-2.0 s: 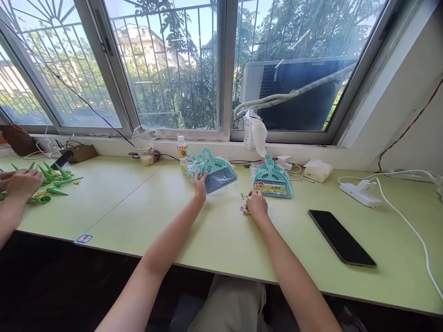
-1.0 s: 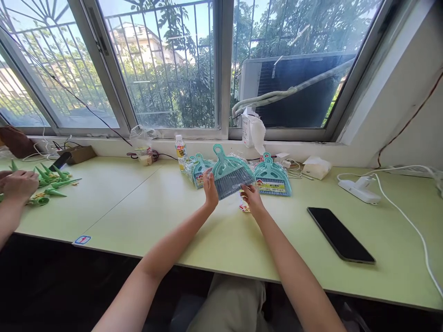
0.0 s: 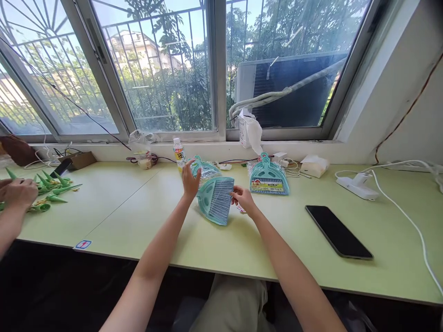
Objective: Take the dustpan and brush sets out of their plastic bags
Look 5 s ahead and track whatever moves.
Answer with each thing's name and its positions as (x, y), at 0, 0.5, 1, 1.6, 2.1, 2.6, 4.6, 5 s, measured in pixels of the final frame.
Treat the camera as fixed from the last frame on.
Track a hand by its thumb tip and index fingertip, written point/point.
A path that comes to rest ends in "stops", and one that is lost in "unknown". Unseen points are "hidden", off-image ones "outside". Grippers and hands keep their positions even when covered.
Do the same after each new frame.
teal dustpan: (214, 198) (220, 195) (227, 189) (225, 192) (229, 183) (219, 177) (196, 210) (196, 209)
teal brush with blue bristles: (218, 199) (223, 196) (230, 190) (229, 193) (233, 185) (223, 179) (231, 218) (232, 216)
clear plastic bag: (206, 192) (189, 194) (160, 212) (154, 210) (150, 205) stops
left hand: (200, 168)/(197, 163) (191, 175)/(189, 175) (192, 183)/(186, 187) (196, 180)/(185, 187) (207, 170)/(212, 177) (213, 177)/(212, 171) (201, 194)/(192, 197) (198, 184)/(198, 189)
right hand: (227, 191)/(229, 193) (233, 188)/(234, 188) (242, 184)/(244, 185) (241, 185)/(242, 186) (246, 182)/(250, 184) (241, 183)/(243, 176) (231, 204)/(233, 205) (236, 196)/(235, 199)

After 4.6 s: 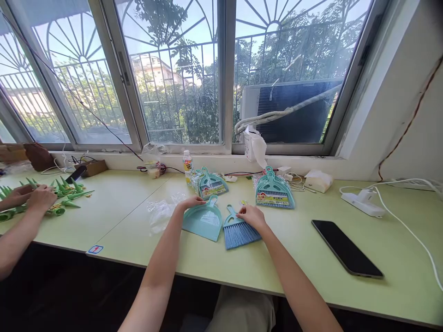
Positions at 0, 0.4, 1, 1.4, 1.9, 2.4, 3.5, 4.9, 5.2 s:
teal dustpan: (204, 219) (203, 219) (203, 220) (204, 220) (208, 219) (219, 231) (231, 231) (232, 223) (227, 212)
teal brush with blue bristles: (238, 230) (239, 228) (239, 228) (241, 229) (244, 229) (238, 229) (233, 232) (233, 225) (228, 215)
left hand: (209, 204)/(200, 207) (207, 194)/(205, 199) (208, 198)/(205, 198) (210, 204)/(205, 204) (209, 203)/(205, 204) (226, 211)/(216, 212) (225, 209)/(230, 206) (232, 207)/(232, 196) (223, 205)/(223, 201)
right hand: (238, 215)/(239, 216) (243, 207)/(242, 210) (239, 208)/(243, 214) (236, 216)/(240, 217) (238, 216)/(241, 216) (232, 212)/(236, 212) (230, 214)/(234, 216) (235, 207)/(235, 210) (246, 199)/(241, 199)

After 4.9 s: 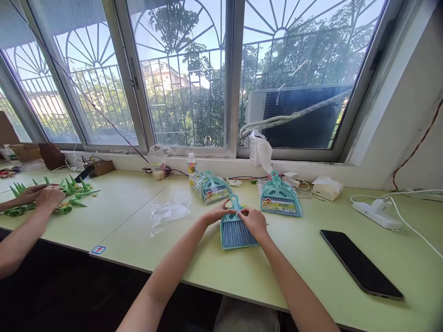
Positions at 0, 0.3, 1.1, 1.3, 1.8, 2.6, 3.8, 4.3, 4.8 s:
teal dustpan: (236, 229) (231, 217) (222, 201) (225, 202) (235, 202) (238, 201) hidden (250, 190) (240, 202)
teal brush with blue bristles: (237, 231) (233, 220) (224, 204) (227, 206) (237, 206) (240, 201) hidden (253, 191) (243, 203)
clear plastic bag: (170, 213) (170, 213) (170, 213) (170, 213) (170, 213) (170, 213) (177, 211) (219, 187) (211, 193)
yellow label card: (251, 207) (251, 209) (252, 214) (248, 215) (248, 212) (246, 206) hidden (262, 195) (249, 204)
left hand: (237, 212)/(237, 201) (227, 210)/(227, 206) (216, 196)/(218, 195) (221, 202)/(221, 196) (232, 206)/(230, 196) (240, 207)/(234, 197) (168, 221)/(169, 221) (208, 185)/(207, 182) (209, 196)/(209, 191)
right hand: (239, 212)/(240, 215) (251, 205)/(246, 204) (252, 220)/(247, 214) (253, 222)/(248, 213) unknown

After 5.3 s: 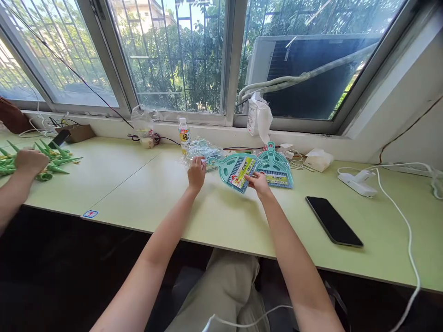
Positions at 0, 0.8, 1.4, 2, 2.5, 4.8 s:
teal dustpan: (236, 172) (235, 164) (236, 162) (243, 161) (238, 163) hidden
teal brush with blue bristles: (238, 172) (237, 166) (237, 163) (244, 162) (239, 164) hidden
clear plastic bag: (202, 155) (214, 152) (235, 158) (243, 157) (239, 159) hidden
left hand: (204, 163)/(205, 159) (206, 156)/(195, 151) (232, 172)/(233, 168) (246, 184)/(243, 180) (233, 169)/(230, 166) unknown
right hand: (242, 175)/(245, 173) (241, 172)/(244, 171) (241, 172)/(244, 171) (245, 170)/(249, 171) (243, 171)/(245, 171) (244, 172)/(248, 163)

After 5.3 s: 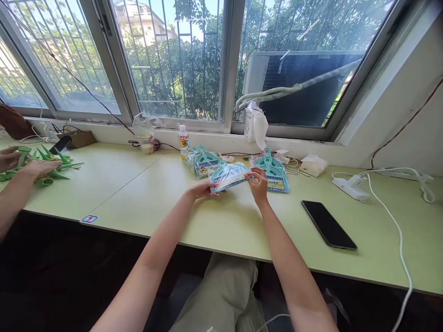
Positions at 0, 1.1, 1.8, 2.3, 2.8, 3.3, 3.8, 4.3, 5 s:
teal dustpan: (228, 175) (229, 175) (236, 171) (224, 172) (210, 162) (203, 158) (205, 157) stops
teal brush with blue bristles: (229, 177) (229, 177) (236, 174) (224, 174) (210, 165) (205, 160) (206, 160) stops
clear plastic bag: (228, 176) (229, 177) (236, 173) (225, 174) (210, 164) (203, 159) (205, 159) stops
yellow label card: (231, 182) (230, 184) (235, 180) (223, 181) (210, 170) (207, 165) (208, 164) stops
left hand: (219, 186)/(222, 185) (219, 191)/(220, 185) (221, 180)/(215, 167) (208, 178)/(209, 176) (197, 173)/(196, 167) (199, 170)/(199, 162) (212, 178)/(216, 173) stops
right hand: (246, 174)/(245, 175) (244, 178)/(248, 169) (249, 178)/(250, 179) (237, 184)/(239, 183) (225, 173)/(228, 170) (220, 168)/(223, 169) (224, 165)/(225, 161) (293, 174)/(294, 171) (283, 181)/(283, 181)

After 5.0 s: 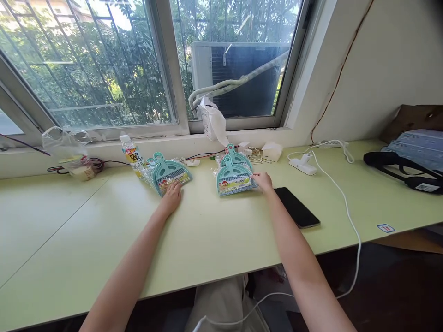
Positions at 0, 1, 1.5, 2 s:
bagged teal dustpan and brush set: (235, 174) (204, 185) (193, 180) (201, 181)
left hand: (179, 193)/(183, 186) (190, 183)/(194, 184) (185, 182)/(183, 179) (193, 188)/(193, 185)
right hand: (250, 176)/(251, 175) (222, 180)/(221, 178) (207, 194)/(209, 198) (211, 187)/(216, 189)

